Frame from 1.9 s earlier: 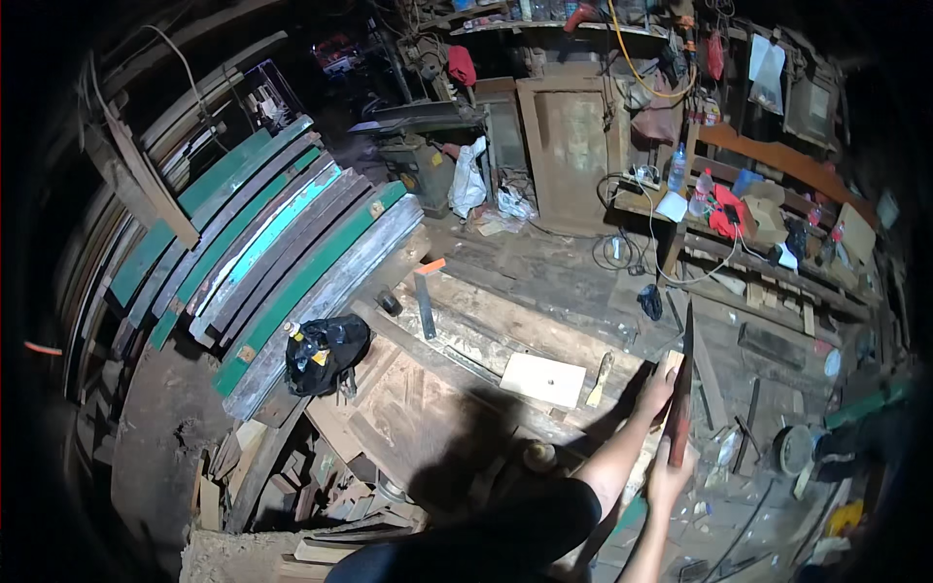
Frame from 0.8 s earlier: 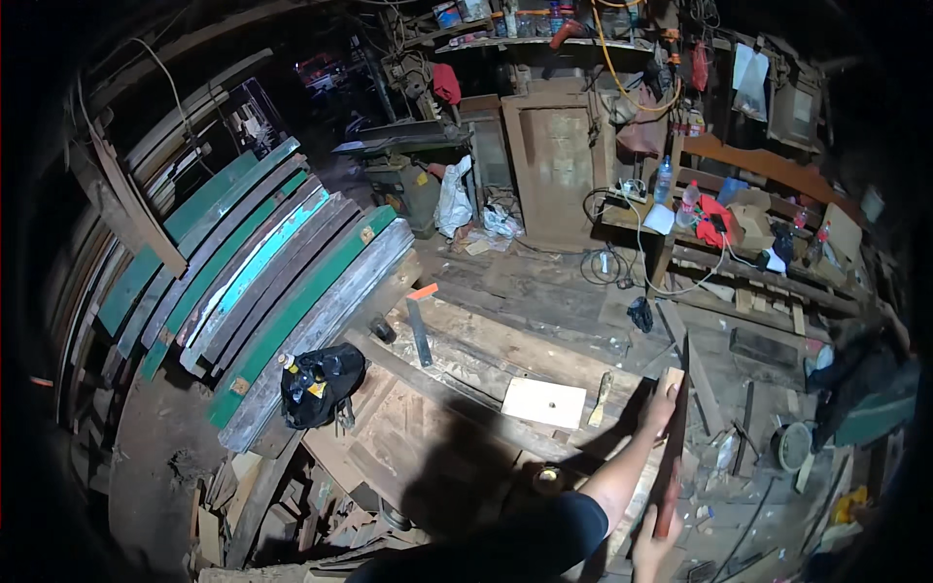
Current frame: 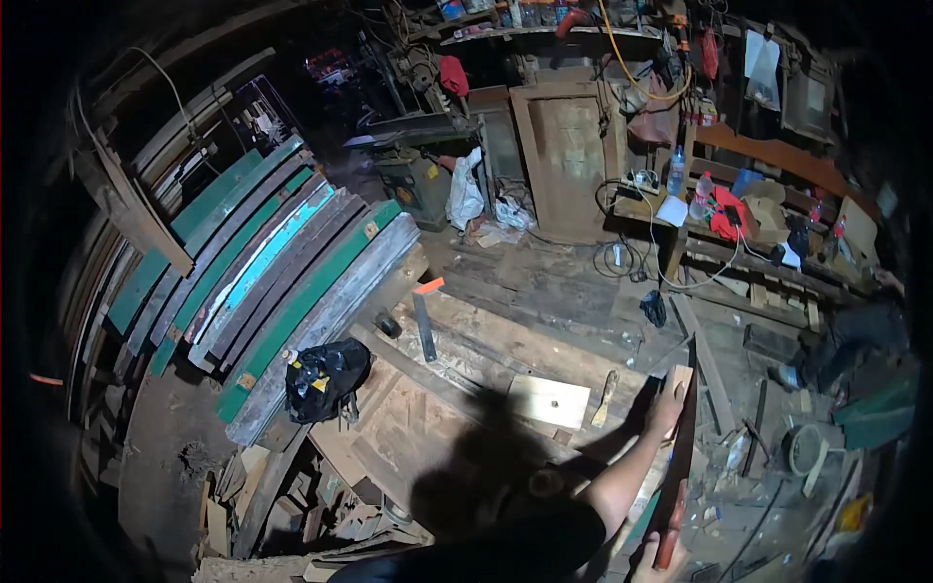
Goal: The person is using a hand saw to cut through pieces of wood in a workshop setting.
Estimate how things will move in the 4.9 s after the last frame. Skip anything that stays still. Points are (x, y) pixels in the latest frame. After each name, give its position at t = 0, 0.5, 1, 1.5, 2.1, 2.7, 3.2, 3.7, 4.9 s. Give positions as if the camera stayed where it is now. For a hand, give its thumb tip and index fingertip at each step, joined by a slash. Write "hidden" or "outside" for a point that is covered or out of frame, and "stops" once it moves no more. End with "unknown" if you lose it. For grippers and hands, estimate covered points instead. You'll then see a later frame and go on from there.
hand saw with red-brown handle: (682, 455) (692, 433) (708, 375) (675, 479) (673, 516) (685, 456) (706, 371) (677, 466) (690, 453)
pale wooden block: (678, 383) (682, 391) (677, 391) (668, 380) (666, 413) (667, 411) (679, 383) (669, 379) (677, 392)
right hand: (648, 534)/(666, 525) (665, 494)/(663, 502) (692, 409)/(689, 420) (640, 536)/(646, 535) (639, 568)/(650, 551) (670, 487)/(676, 481) (697, 390)/(692, 401) (657, 516)/(660, 513) (654, 504)/(656, 503)

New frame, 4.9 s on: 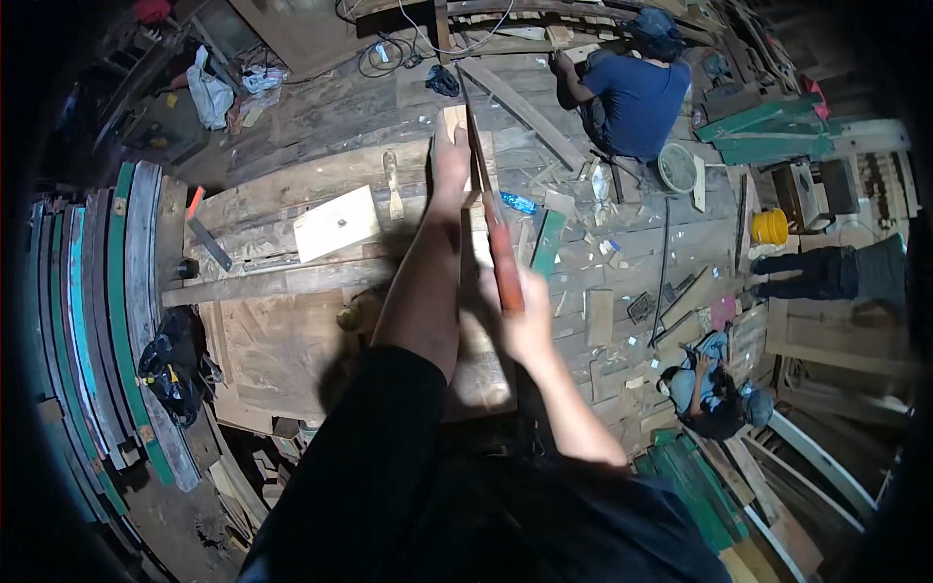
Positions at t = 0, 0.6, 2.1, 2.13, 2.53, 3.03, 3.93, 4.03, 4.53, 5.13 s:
hand saw with red-brown handle: (487, 189) (473, 91) (610, 331) (604, 330) (611, 260) (675, 222) (419, 339) (412, 386) (435, 461) (458, 469)
pale wooden block: (456, 131) (444, 133) (454, 417) (450, 417) (459, 409) (438, 420) (447, 415) (441, 406) (457, 406) (454, 418)
left hand: (452, 118)/(446, 108) (449, 120)/(439, 107) (476, 431)/(426, 416) (469, 430)/(420, 416) (461, 437)/(429, 420) (444, 449)/(399, 435) (441, 434)/(410, 432) (438, 429)/(407, 427) (436, 414)/(422, 404) (433, 436)/(417, 438)
right hand: (481, 275)/(484, 272) (485, 116)/(478, 126) (617, 306)/(628, 307) (615, 302)/(628, 301) (675, 252)/(669, 256) (856, 266)/(841, 262) (604, 184)/(593, 208) (571, 250)/(548, 270) (576, 389)/(551, 376) (565, 389)/(517, 377)

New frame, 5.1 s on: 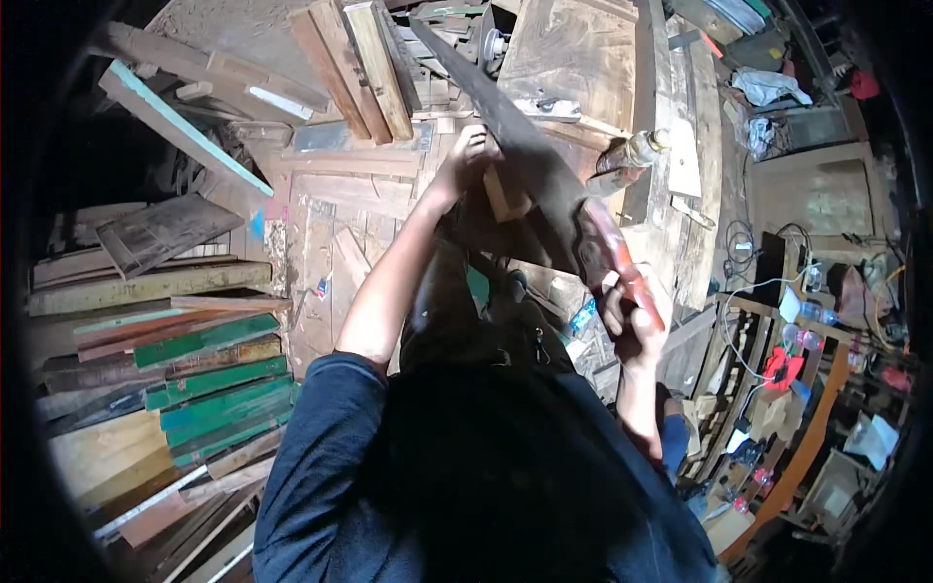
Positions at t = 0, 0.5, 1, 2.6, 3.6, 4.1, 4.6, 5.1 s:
hand saw with red-brown handle: (542, 172) (567, 156) (533, 181) (557, 261) (566, 253) (574, 264) (537, 214) (550, 229)
pale wooden block: (504, 187) (507, 172) (505, 182) (514, 171) (515, 170) (514, 180) (517, 180) (520, 168)
left hand: (495, 158)/(496, 141) (489, 147)/(487, 130) (494, 152)/(490, 131) (513, 165)/(511, 163) (512, 153)/(511, 154) (502, 157)/(504, 153) stops
right hand: (648, 314)/(615, 271) (668, 281)/(638, 287) (584, 319)/(576, 296) (619, 412)/(617, 406) (616, 378)/(616, 376) (614, 399)/(623, 396) (572, 319)/(583, 316) (568, 347)/(572, 341)

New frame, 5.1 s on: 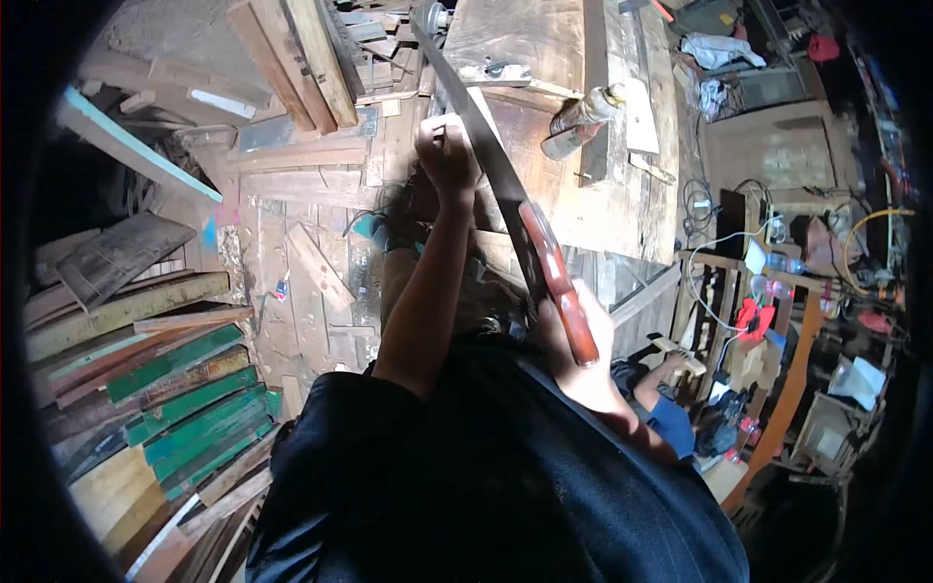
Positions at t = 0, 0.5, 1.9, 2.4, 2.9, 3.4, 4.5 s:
hand saw with red-brown handle: (506, 187) (497, 163) (520, 136) (573, 160) (595, 166) (582, 164) (509, 170)
pale wooden block: (466, 134) (464, 140) (464, 138) (466, 135) (459, 145) (457, 138) (447, 142)
left hand: (446, 127)/(445, 124) (446, 128)/(445, 123) (438, 121)/(444, 122) (419, 128)/(432, 84) (433, 146)/(451, 109) (456, 163)/(454, 103) (440, 150)/(410, 113)
right hand: (542, 309)/(544, 302) (515, 294)/(523, 281) (541, 260)/(551, 246) (595, 299)/(598, 303) (616, 293)/(609, 306) (603, 285)/(598, 294) (600, 337)/(558, 310)

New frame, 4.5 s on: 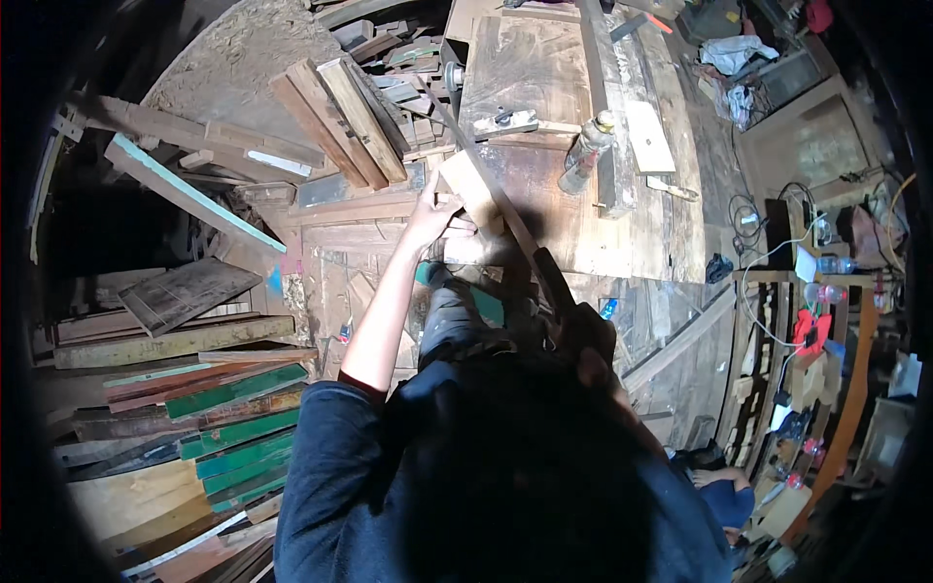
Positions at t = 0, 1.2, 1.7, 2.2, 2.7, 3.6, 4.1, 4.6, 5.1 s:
hand saw with red-brown handle: (503, 207) (515, 225) (518, 233) (519, 228) (521, 231) (483, 176) (490, 185) (502, 192) (507, 201)
left hand: (463, 197)/(437, 168) (452, 164)/(450, 152) (455, 169)/(446, 158) (453, 169)/(445, 159) (453, 168)/(447, 161) (463, 168)/(461, 165) (458, 170)/(449, 168) (463, 173)/(454, 168) (455, 169)/(448, 165)
right hand: (593, 349)/(566, 330) (596, 352)/(577, 332) (606, 377)/(585, 356) (603, 374)/(583, 344) (602, 367)/(584, 348) (568, 292)/(556, 274) (571, 307)/(554, 284) (576, 297)/(555, 281) (594, 319)/(570, 308)

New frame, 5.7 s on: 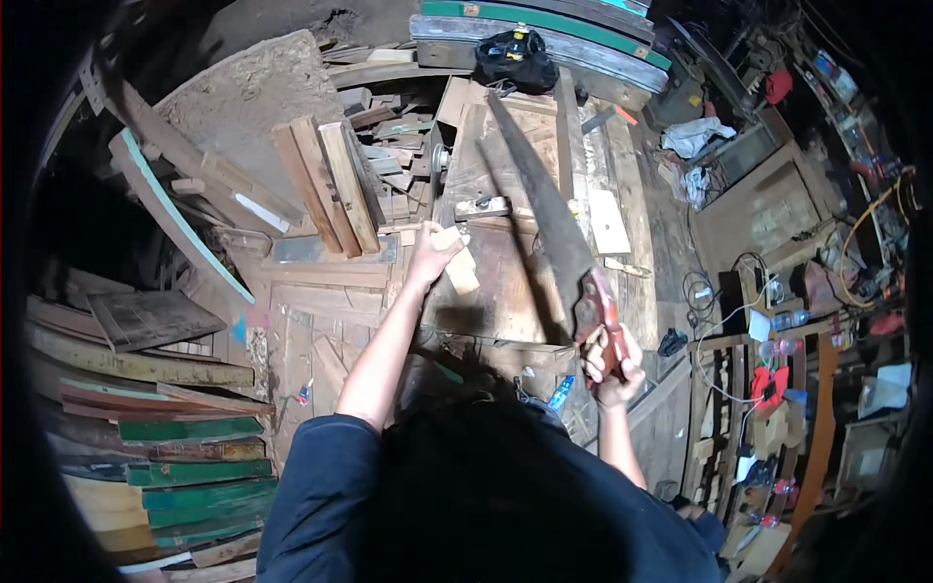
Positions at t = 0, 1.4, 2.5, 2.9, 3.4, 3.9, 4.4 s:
hand saw with red-brown handle: (561, 233) (715, 160) (755, 270) (789, 252) (820, 343) (801, 387) (787, 341)
left hand: (458, 236)/(446, 232) (102, 275)/(102, 274) (132, 219)/(131, 217) (98, 238)/(99, 242) (105, 215)/(104, 217) unknown
right hand: (636, 358)/(600, 335) (729, 258)/(720, 260) (756, 333)/(751, 331) (773, 313)/(758, 322) (801, 382)/(790, 385) (759, 434)/(758, 429) (753, 401)/(747, 400)

